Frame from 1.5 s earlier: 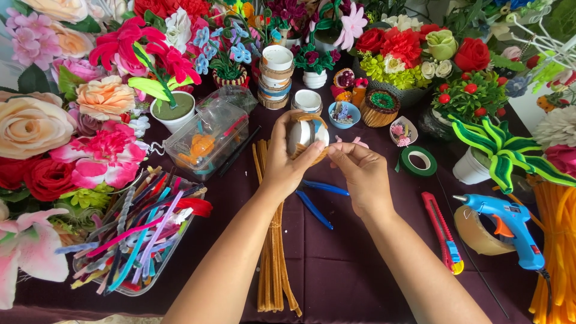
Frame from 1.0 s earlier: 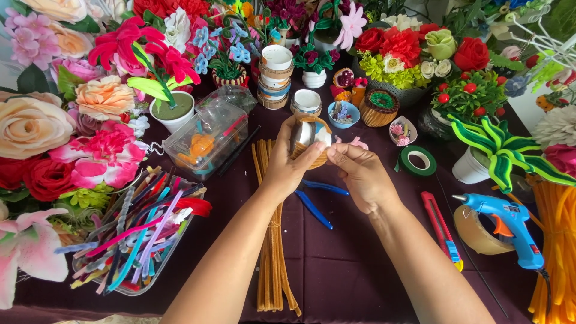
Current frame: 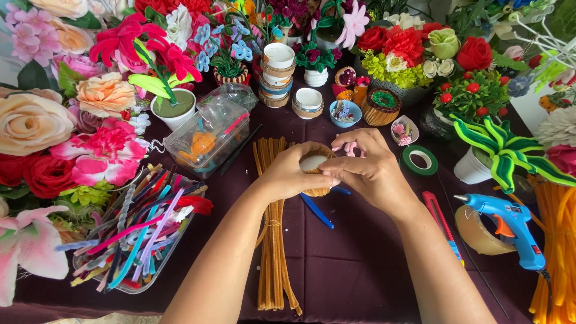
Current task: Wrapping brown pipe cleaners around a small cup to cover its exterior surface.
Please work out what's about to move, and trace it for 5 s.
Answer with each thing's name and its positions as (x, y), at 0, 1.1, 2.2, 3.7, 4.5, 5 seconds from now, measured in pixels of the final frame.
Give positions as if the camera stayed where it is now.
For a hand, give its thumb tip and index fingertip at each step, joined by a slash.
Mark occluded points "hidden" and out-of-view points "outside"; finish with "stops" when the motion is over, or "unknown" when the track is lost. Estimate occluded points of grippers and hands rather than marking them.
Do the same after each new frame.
small white cup wrapped in brown pipe cleaners: (316, 169) (315, 167) (283, 141) (287, 145) (288, 144) (295, 141)
single brown pipe cleaner: hidden hidden hidden hidden (433, 205) (336, 140)
left hand: (336, 186)/(329, 152) (333, 193)/(324, 152) (275, 121)/(280, 128) (277, 128)/(289, 135) (277, 124)/(292, 130) (303, 154)/(303, 127)
right hand: (327, 170)/(323, 167) (321, 180)/(323, 174) (296, 198)/(295, 200) (270, 254)/(265, 259) (500, 144)/(526, 129) (345, 146)/(340, 144)

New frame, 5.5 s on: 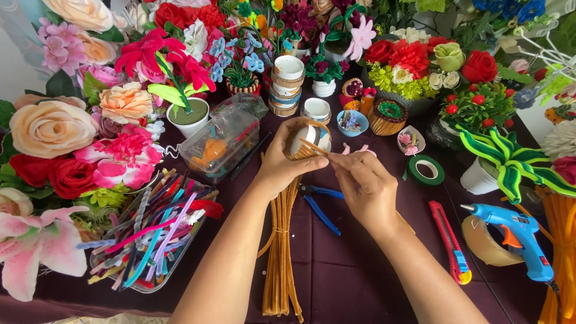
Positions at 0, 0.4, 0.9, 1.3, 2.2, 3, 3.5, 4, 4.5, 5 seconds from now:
small white cup wrapped in brown pipe cleaners: (308, 142) (308, 142) (308, 145) (322, 172) (322, 173) (323, 172) (309, 150) (314, 147) (316, 153) (294, 138)
single brown pipe cleaner: (337, 158) (347, 168) (326, 162) (362, 232) (361, 240) (361, 240) (328, 168) (329, 159) (398, 206) (361, 139)
left hand: (333, 165)/(313, 122) (333, 160)/(313, 121) (325, 157)/(314, 126) (341, 188)/(340, 153) (342, 199)/(339, 156) (341, 202)/(338, 156) (327, 163)/(319, 133) (312, 140)/(314, 128) (320, 157)/(322, 142) (302, 129)/(300, 127)
right hand: (337, 161)/(332, 157) (339, 160)/(330, 155) (327, 164)/(324, 161) (334, 172)/(330, 164) (328, 176)/(324, 170) (327, 181)/(330, 174) (333, 169)/(339, 151) (330, 162)/(324, 158) (329, 164)/(325, 159) (309, 218)/(329, 182)

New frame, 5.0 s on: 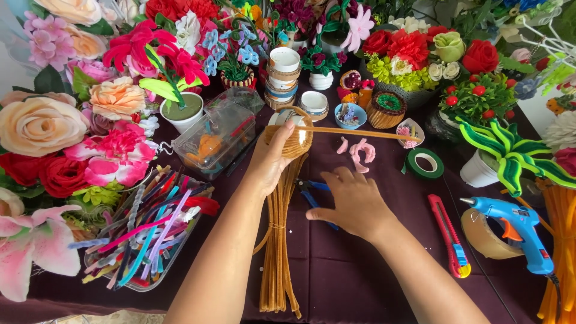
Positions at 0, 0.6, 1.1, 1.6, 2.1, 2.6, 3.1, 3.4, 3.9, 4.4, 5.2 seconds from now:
small white cup wrapped in brown pipe cleaners: (290, 132) (279, 129) (292, 133) (294, 133) (278, 129) (298, 135) (319, 144) stops
blue-handled wire cutters: (312, 193) (323, 160) (320, 163) (322, 163) (320, 161) (318, 201) stops
single brown pipe cleaner: (358, 132) (360, 113) (370, 125) (362, 123) (336, 177) stops
left hand: (297, 122)/(296, 121) (285, 117)/(279, 115) (303, 128)/(292, 118) (306, 130)/(294, 118) (285, 121)/(276, 114) (304, 127)/(304, 118) (327, 144)/(323, 125) (327, 145)/(317, 118) (333, 147)/(311, 112) (332, 150)/(309, 109) (333, 153)/(315, 115)
right hand: (306, 213)/(326, 176) (316, 165)/(316, 160) (320, 159)/(310, 170) (318, 157)/(309, 175) (313, 173)/(321, 167) (325, 165)/(323, 161) (336, 151)/(333, 154) (337, 149)/(336, 152) (332, 152)/(333, 152) (328, 150)/(328, 154) (327, 148)/(324, 156)

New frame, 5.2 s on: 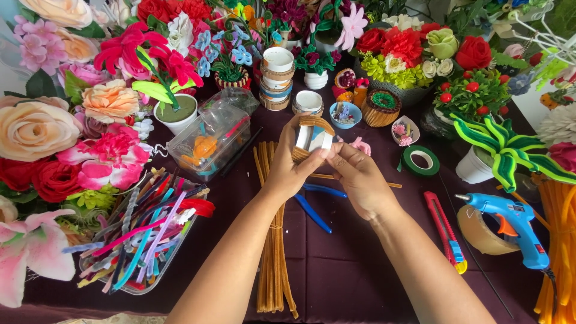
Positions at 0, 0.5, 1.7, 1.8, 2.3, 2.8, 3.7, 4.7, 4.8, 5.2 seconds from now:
small white cup wrapped in brown pipe cleaners: (312, 140) (294, 136) (304, 143) (304, 143) (311, 148) (312, 154) (315, 160) (304, 147) (303, 148) (282, 136)
single brown pipe cleaner: (329, 176) (345, 179) (323, 153) (323, 153) (339, 176) (356, 200) (356, 205) (321, 154) (320, 154) (344, 124)
left hand: (327, 153)/(308, 115) (277, 120)/(297, 120) (326, 148)/(310, 117) (326, 148)/(311, 118) (328, 161)/(320, 125) (331, 169)/(323, 131) (334, 185)/(326, 140) (314, 151)/(312, 129) (317, 150)/(314, 131) (289, 130)/(284, 122)
right hand: (321, 148)/(318, 156) (320, 176)/(324, 173) (326, 152)/(323, 151) (325, 152)/(322, 151) (323, 158)/(317, 151) (322, 163)/(316, 152) (322, 171)/(322, 163) (326, 153)/(321, 153) (324, 155)/(320, 155) (305, 177)/(319, 169)

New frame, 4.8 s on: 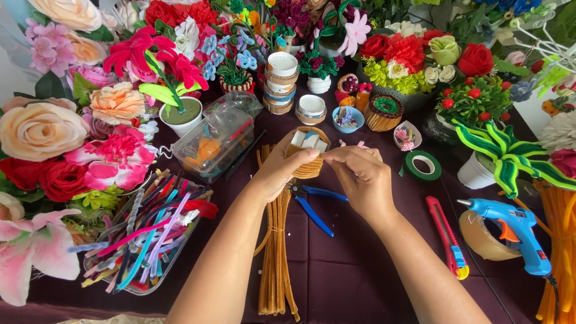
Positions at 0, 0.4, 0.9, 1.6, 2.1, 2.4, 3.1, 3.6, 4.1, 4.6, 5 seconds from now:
small white cup wrapped in brown pipe cleaners: (306, 151) (285, 140) (274, 133) (288, 139) (289, 139) (283, 137) (295, 140) (311, 148) stops
blue-handled wire cutters: (314, 202) (314, 202) (318, 178) (317, 166) (319, 167) (316, 163) (311, 210) stops
single brown pipe cleaner: (322, 157) (346, 128) (325, 111) (347, 126) (348, 125) (339, 135) (317, 160) (324, 165) (331, 169) (339, 174) (339, 174)
left hand: (319, 154)/(317, 134) (292, 134)/(287, 126) (281, 129)/(267, 115) (300, 139)/(283, 117) (302, 139)/(284, 118) (295, 137)/(278, 116) (305, 143)/(294, 116) (323, 157)/(312, 123) (330, 157)/(310, 122) stops
right hand: (327, 158)/(323, 158) (307, 180)/(321, 173) (318, 196)/(328, 175) (319, 172)/(310, 173) (315, 165)/(309, 182) (312, 169)/(310, 172) (329, 154)/(326, 155) (332, 152)/(327, 156) (329, 153)/(327, 153) (327, 154)/(328, 152) (332, 156)/(330, 154)

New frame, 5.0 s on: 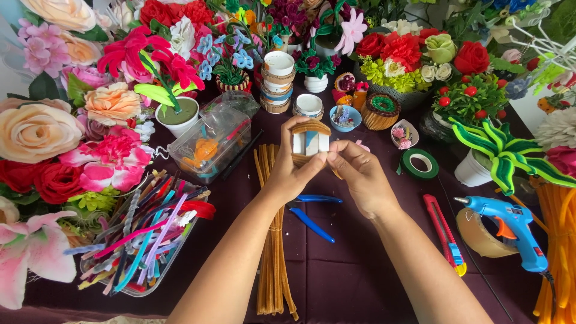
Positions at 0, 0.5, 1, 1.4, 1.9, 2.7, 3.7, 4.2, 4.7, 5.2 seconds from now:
small white cup wrapped in brown pipe cleaners: (311, 143) (298, 140) (307, 136) (307, 140) (307, 143) (315, 167) (317, 167) (299, 144) (306, 147) (284, 139)
single brown pipe cleaner: (337, 173) (335, 149) (330, 136) (323, 148) (312, 144) (339, 209) (331, 214) (324, 183) (317, 154) (321, 133)
left hand: (328, 158)/(311, 122) (310, 142)/(303, 121) (327, 154)/(301, 117) (331, 157)/(305, 118) (330, 151)/(305, 119) (335, 180)/(333, 145) (333, 194)/(330, 148) (317, 149)/(306, 123) (302, 134)/(307, 121) (295, 136)/(287, 124)
right hand: (329, 155)/(328, 153) (326, 155)/(326, 154) (343, 147)/(337, 135) (333, 152)/(325, 147) (330, 152)/(326, 151) (331, 165)/(326, 156) (328, 183)/(328, 183) (317, 165)/(317, 165) (323, 159)/(317, 155) (324, 169)/(321, 168)

